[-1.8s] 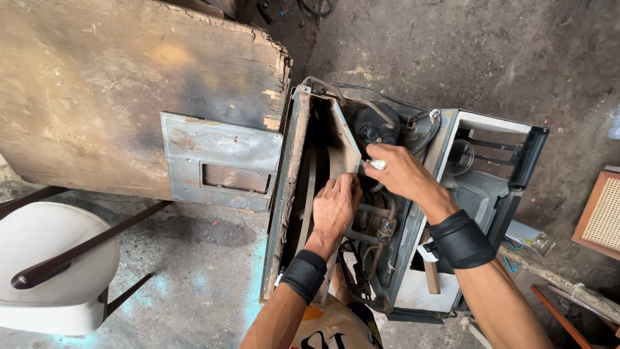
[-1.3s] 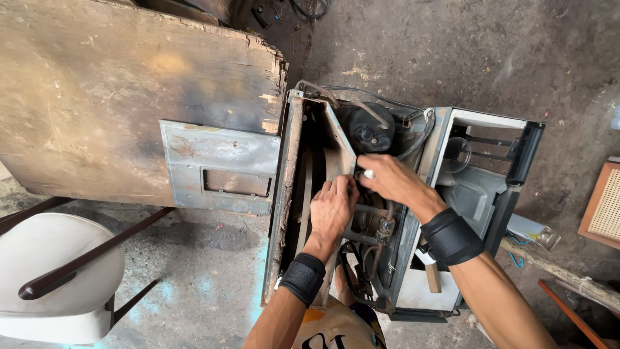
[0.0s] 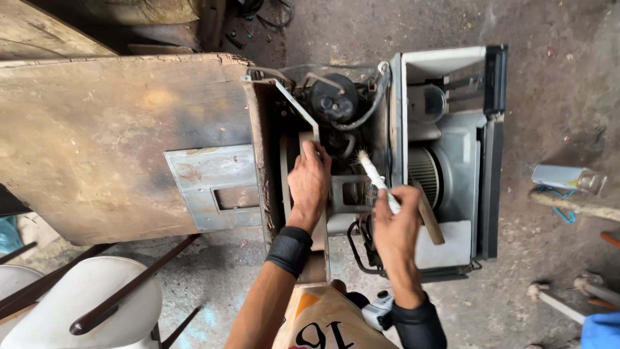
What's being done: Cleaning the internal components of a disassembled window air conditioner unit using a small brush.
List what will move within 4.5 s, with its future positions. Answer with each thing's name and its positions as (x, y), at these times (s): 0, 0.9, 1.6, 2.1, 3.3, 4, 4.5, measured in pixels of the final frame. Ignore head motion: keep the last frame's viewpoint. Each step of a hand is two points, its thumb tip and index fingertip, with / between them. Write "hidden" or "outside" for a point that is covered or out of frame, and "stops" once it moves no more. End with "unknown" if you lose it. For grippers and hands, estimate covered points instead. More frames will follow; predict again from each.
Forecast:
small white-handled brush: (377, 179) (354, 158) (359, 157) (370, 148) (378, 154) (341, 220) (312, 123)
left hand: (324, 150)/(315, 151) (307, 170)/(269, 142) (311, 173)/(266, 144) (310, 173)/(264, 144) (320, 184)/(303, 149) (356, 215)/(344, 206) (319, 124)/(314, 115)
right hand: (382, 194)/(392, 192) (354, 165)/(358, 160) (360, 163)/(366, 154) (375, 150)/(377, 145) (376, 153)/(380, 147) (423, 173)/(423, 151) (378, 90)/(388, 86)

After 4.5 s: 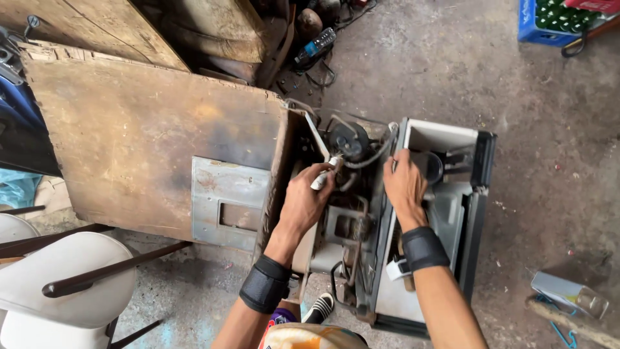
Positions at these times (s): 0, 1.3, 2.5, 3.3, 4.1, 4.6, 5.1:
small white-handled brush: (326, 172) (380, 137) (386, 134) (381, 143) hidden hidden hidden
left hand: (332, 174)/(329, 166) (368, 156)/(371, 136) (378, 141)/(377, 136) (374, 151)/(371, 145) (379, 150)/(378, 148) stops

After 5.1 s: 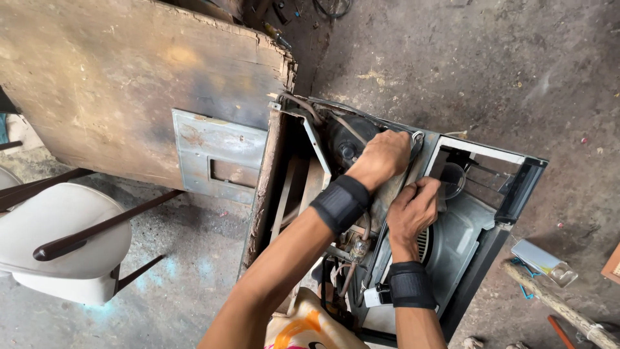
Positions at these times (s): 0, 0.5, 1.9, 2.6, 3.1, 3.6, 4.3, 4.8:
left hand: (400, 149)/(399, 147) (403, 150)/(402, 148) (415, 139)/(407, 133) (409, 147)/(405, 144) (411, 141)/(403, 147) (405, 148)/(402, 150) (403, 147)/(401, 142) (406, 138)/(400, 131)

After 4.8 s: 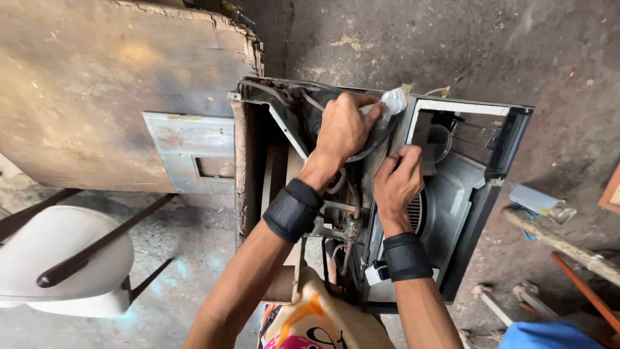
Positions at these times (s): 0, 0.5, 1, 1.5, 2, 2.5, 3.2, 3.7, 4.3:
small white-handled brush: (385, 104) (385, 104) (387, 97) (392, 83) (383, 99) (358, 91) (283, 90) (294, 91) (330, 100)
left hand: (380, 106)/(374, 100) (380, 103)/(373, 98) (387, 95)/(380, 95) (390, 95)/(384, 86) (379, 106)/(368, 101) (353, 84)/(344, 78) (282, 76)/(269, 70) (290, 84)/(283, 81) (320, 79)/(313, 87)
right hand: (397, 154)/(402, 153) (395, 155)/(402, 152) (391, 155)/(398, 155) (387, 157)/(394, 157) (386, 155)/(392, 154) (383, 154)/(391, 154) (382, 156)/(390, 154) stops

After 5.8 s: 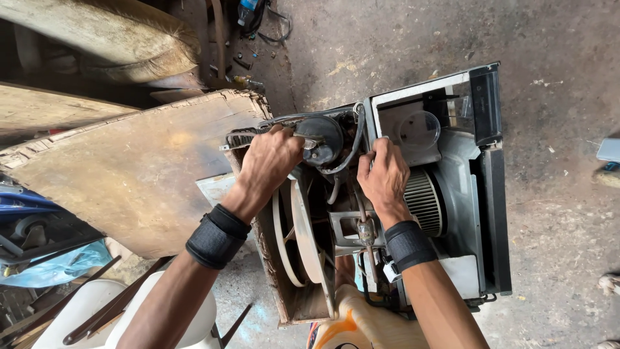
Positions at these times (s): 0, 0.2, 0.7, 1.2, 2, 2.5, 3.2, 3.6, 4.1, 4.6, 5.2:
small white-handled brush: (307, 143) (300, 138) (305, 143) (322, 123) (320, 119) (323, 121) (336, 132) (344, 139) (343, 165) (323, 174) (316, 200)
left hand: (297, 146)/(287, 149) (287, 148)/(284, 152) (293, 146)/(290, 146) (313, 119)/(311, 116) (314, 106)/(309, 113) (314, 114)/(300, 125) (293, 106)/(285, 113) (321, 148)/(325, 144) (331, 186)/(333, 170) (322, 201)/(318, 200) (324, 208)/(315, 198)
right hand: (371, 153)/(375, 149) (372, 152)/(376, 150) (374, 151)/(378, 148) (374, 151)/(377, 149) (375, 148)/(378, 148) (375, 148)/(378, 145) (374, 151)/(378, 149) (376, 151)/(379, 151) (375, 152)/(379, 154) (373, 146)/(378, 145) (333, 215)/(317, 187)

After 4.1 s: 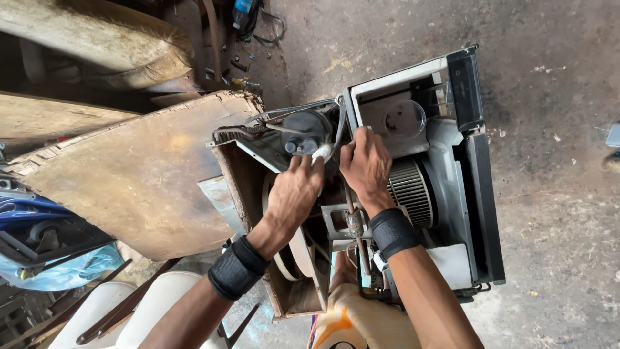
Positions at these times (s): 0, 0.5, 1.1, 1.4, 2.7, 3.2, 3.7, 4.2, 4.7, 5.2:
small white-handled brush: (321, 155) (300, 163) (291, 187) (315, 179) (308, 168) (305, 170) (314, 158) (319, 152) (303, 167) (300, 166)
left hand: (309, 175)/(311, 160) (300, 190)/(296, 189) (297, 194)/(289, 186) (287, 206)/(275, 180) (282, 176)/(277, 176) (277, 178)/(274, 178) (279, 180)/(274, 179) stops
right hand: (353, 142)/(356, 143) (350, 136)/(356, 135) (310, 204)/(292, 176) (314, 179)/(317, 174) (312, 174)/(311, 171) (308, 174)/(305, 171) (317, 165)/(314, 162) (324, 158)/(322, 155) (304, 171)/(304, 167) (305, 169)/(305, 165)

